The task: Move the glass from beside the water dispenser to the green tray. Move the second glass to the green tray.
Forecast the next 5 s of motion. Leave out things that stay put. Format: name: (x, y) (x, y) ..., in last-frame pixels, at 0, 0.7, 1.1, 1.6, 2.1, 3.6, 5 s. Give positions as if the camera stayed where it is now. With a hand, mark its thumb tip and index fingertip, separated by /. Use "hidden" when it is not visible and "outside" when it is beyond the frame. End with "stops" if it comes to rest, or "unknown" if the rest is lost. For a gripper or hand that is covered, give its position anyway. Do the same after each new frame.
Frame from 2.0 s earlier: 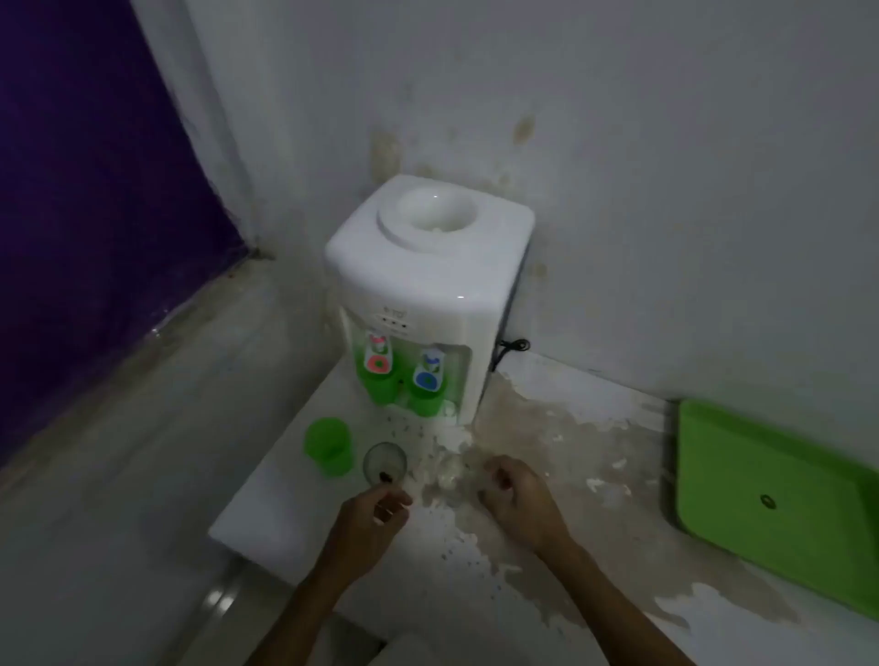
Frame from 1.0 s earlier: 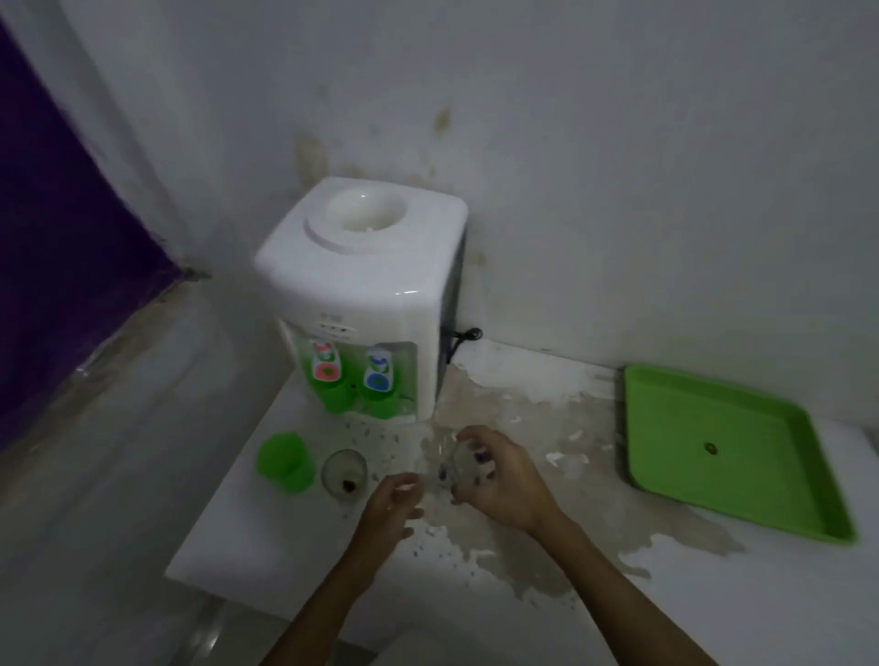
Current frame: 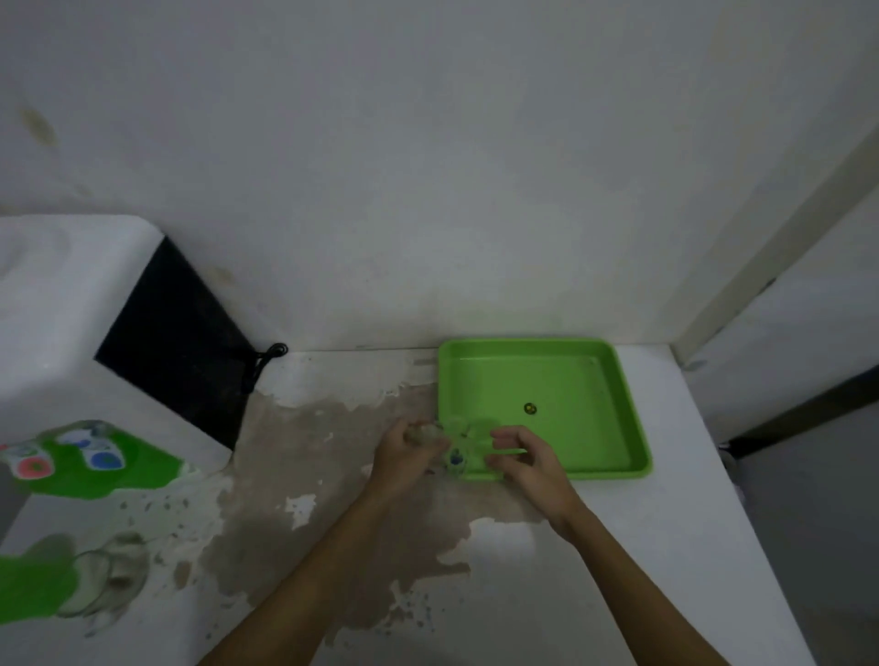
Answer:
clear glass mug with blue dots: (450, 448) (482, 438) (475, 440) stops
clear glass mug with brown mark: (104, 579) (104, 579) (104, 579) (104, 579) (104, 574) (513, 501) (544, 441)
left hand: (448, 442)/(431, 427) (490, 461)/(489, 424) (388, 492)/(387, 474) (107, 598)/(91, 577) (110, 596)/(101, 542) (451, 499)/(456, 472) (371, 506)/(376, 493)
right hand: (488, 460)/(490, 439) (516, 432)/(514, 423) (444, 457)/(437, 452) (194, 548)/(180, 547) (147, 542)/(136, 543) (528, 481)/(534, 473) (456, 483)/(453, 480)

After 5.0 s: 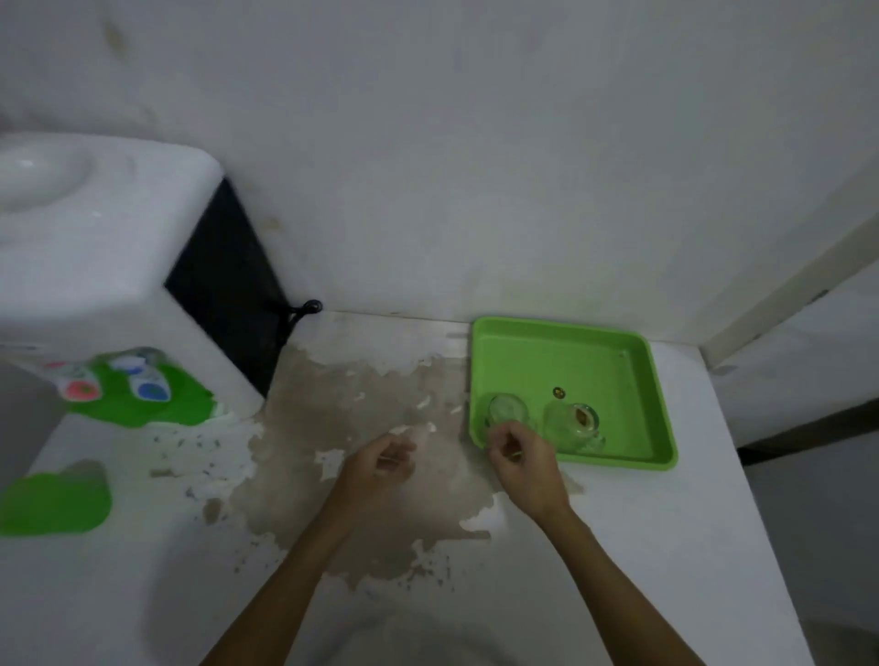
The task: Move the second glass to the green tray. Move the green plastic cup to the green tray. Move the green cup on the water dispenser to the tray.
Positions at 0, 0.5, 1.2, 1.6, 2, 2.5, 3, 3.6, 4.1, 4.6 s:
green plastic cup: (55, 504) (55, 504) (77, 493) (258, 450) (435, 458) (632, 453) (632, 415) (633, 427) stops
left hand: (409, 465)/(415, 452) (160, 524)/(158, 512) (67, 515)/(47, 467) (256, 475)/(245, 415) (439, 495)/(433, 429) (552, 461)/(560, 435) (532, 425)/(533, 414) (516, 423)/(524, 408) (347, 437)/(351, 427) (144, 447)/(139, 418)
right hand: (495, 452)/(492, 448) (239, 502)/(230, 501) (161, 497)/(140, 500) (313, 465)/(305, 473) (454, 442)/(423, 453) (655, 446)/(677, 429) (632, 426)/(655, 391) (614, 411)/(633, 385) (431, 426)/(426, 414) (251, 425)/(233, 420)

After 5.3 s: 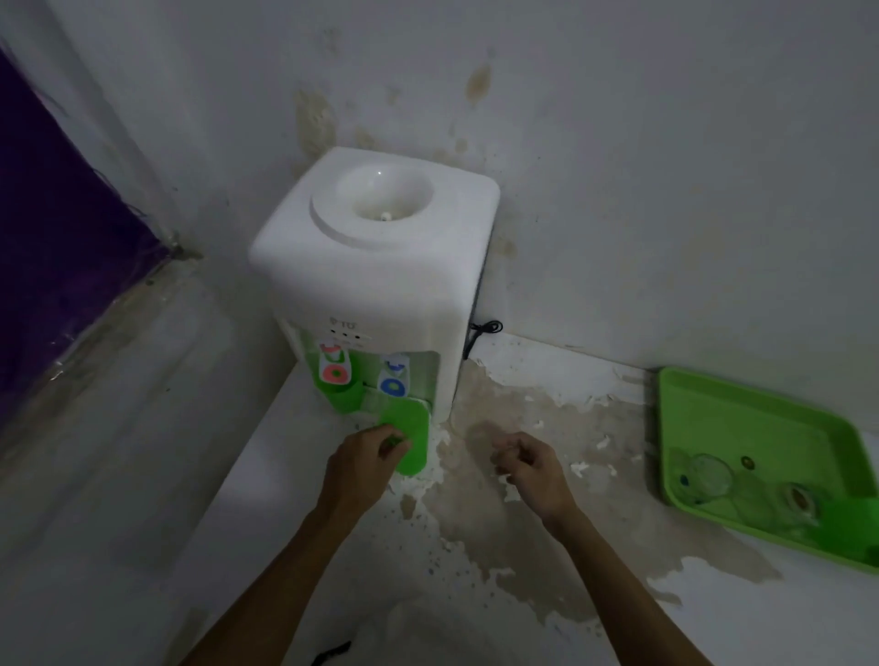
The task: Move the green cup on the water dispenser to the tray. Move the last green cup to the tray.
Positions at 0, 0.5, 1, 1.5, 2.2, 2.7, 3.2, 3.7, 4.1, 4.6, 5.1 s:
green plastic cup: (407, 434) (606, 463) (755, 479) (780, 449) (745, 449) stops
green plastic cup: (341, 390) (341, 390) (341, 390) (341, 390) (341, 390) (341, 390) (341, 390) (337, 384) (345, 413) (503, 443) (720, 485)
left hand: (408, 443)/(400, 448) (614, 484)/(604, 485) (758, 515)/(785, 502) (728, 454)/(749, 444) (693, 454)/(702, 449) (570, 475)/(581, 469) (365, 448)/(355, 430) (357, 397)/(325, 362) (359, 424)/(329, 395) (519, 468)/(490, 420) (763, 529)/(720, 457)
right hand: (503, 457)/(495, 455) (640, 481)/(600, 486) (829, 484)/(816, 480) (789, 458)/(823, 427) (763, 470)/(786, 449) (662, 457)/(670, 461) (457, 444)/(458, 446) (414, 431)/(414, 433) (439, 441)/(438, 444) (544, 445)/(528, 454) (771, 479)/(737, 472)

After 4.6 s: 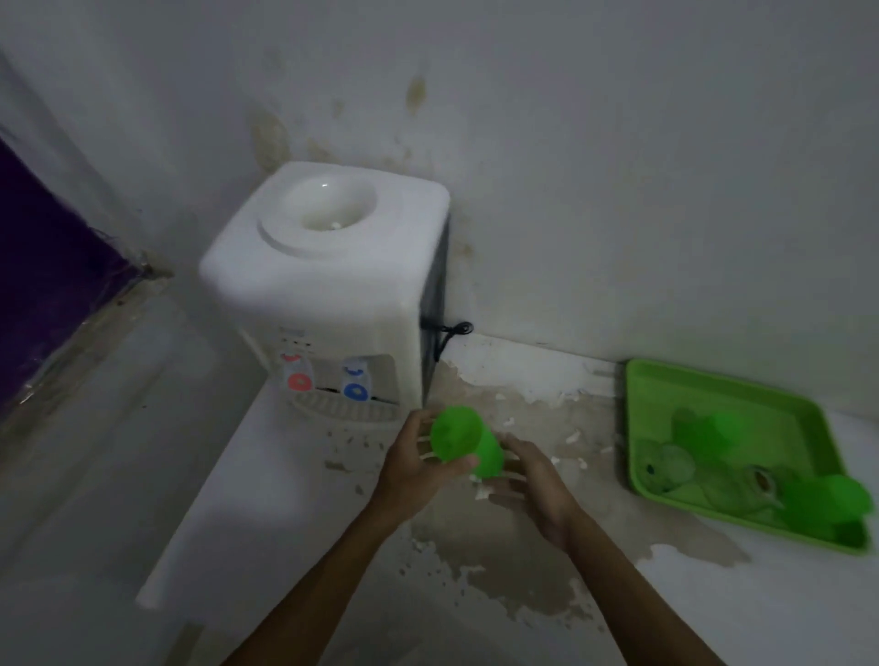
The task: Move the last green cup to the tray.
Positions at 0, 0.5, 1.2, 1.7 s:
green plastic cup: (467, 441) (682, 472) (806, 433) (775, 439)
left hand: (475, 463)/(450, 418) (714, 512)/(674, 444) (735, 443)/(751, 426) (735, 437)/(738, 424)
right hand: (506, 440)/(492, 450) (726, 463)/(695, 458) (803, 442)/(836, 412) (780, 460)/(810, 422)

